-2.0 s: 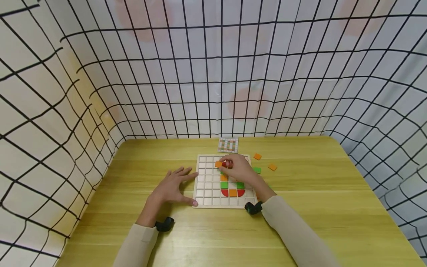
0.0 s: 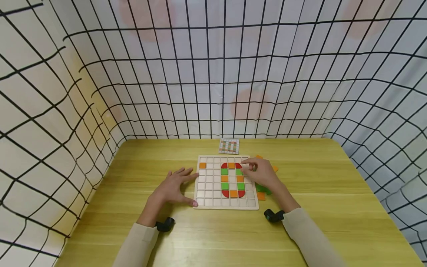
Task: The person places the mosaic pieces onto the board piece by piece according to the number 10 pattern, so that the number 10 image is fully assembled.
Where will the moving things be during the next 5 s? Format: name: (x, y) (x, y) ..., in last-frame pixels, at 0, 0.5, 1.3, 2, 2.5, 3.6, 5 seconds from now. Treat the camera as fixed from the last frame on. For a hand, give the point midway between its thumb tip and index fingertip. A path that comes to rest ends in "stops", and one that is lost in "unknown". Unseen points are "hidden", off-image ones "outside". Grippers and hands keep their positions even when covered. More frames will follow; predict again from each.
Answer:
green square mosaic tile: (258, 171) (258, 171) (260, 171) (257, 168) (237, 163) (210, 165) (210, 165)
right hand: (244, 167) (263, 170) (265, 173) (261, 170) (240, 165) (215, 165) (262, 166)

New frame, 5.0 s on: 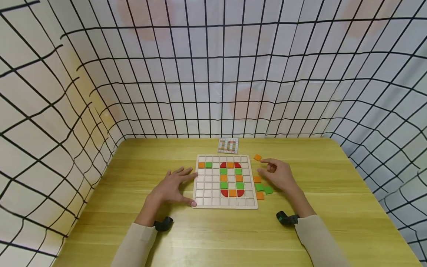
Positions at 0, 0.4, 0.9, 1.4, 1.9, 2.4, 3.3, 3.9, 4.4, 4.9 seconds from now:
orange square mosaic tile: (276, 168) (276, 168) (278, 168) (278, 168) (278, 167) (258, 160) (216, 167) (208, 170) stops
right hand: (261, 165) (276, 167) (280, 168) (282, 169) (281, 167) (260, 161) (219, 168) (212, 170) stops

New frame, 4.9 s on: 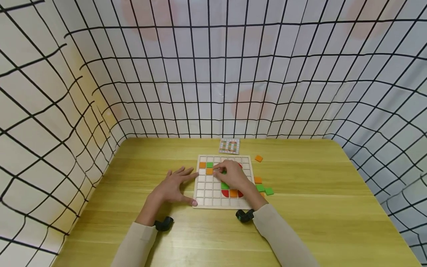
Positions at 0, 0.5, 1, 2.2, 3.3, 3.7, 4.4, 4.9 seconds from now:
green square mosaic tile: (270, 191) (270, 191) hidden (274, 189) (270, 180) (257, 176) (226, 174) (213, 176)
right hand: (216, 171) (222, 170) (254, 173) (277, 187) (273, 181) (260, 178) (230, 176) (216, 177)

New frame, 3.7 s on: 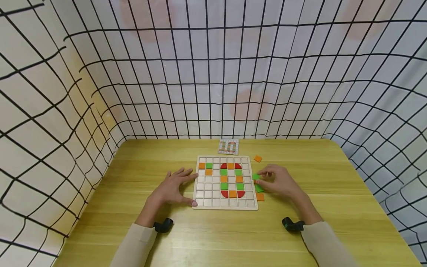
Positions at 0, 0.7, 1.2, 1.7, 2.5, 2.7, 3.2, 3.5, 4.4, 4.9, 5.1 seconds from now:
green square mosaic tile: (256, 177) (225, 174) (213, 177) (209, 178) stops
right hand: (259, 179) (229, 177) (216, 178) (213, 180) (225, 175) (236, 174) (260, 175) (268, 175) (268, 180) (263, 178) (257, 178)

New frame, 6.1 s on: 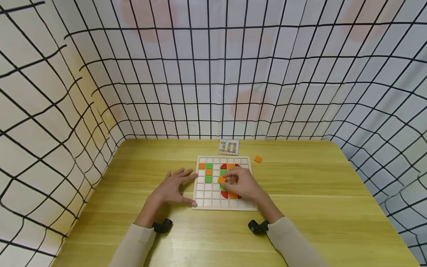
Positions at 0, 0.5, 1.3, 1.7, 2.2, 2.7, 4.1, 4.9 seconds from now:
orange square mosaic tile: (222, 180) (211, 182) (208, 186) stops
right hand: (225, 181) (215, 182) (211, 187) (212, 186) (225, 182) (253, 181) (269, 190) (263, 185)

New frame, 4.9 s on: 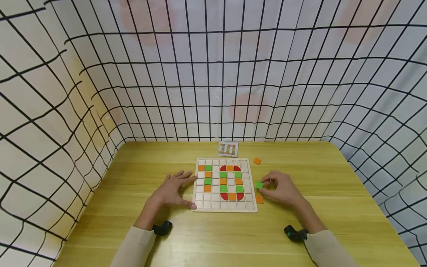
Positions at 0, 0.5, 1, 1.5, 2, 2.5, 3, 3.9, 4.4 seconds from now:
green square mosaic tile: (259, 185) (235, 186) (216, 188) (207, 194) stops
right hand: (262, 187) (238, 188) (220, 190) (211, 194) (211, 195) (221, 185) (257, 168) (260, 162) (262, 162)

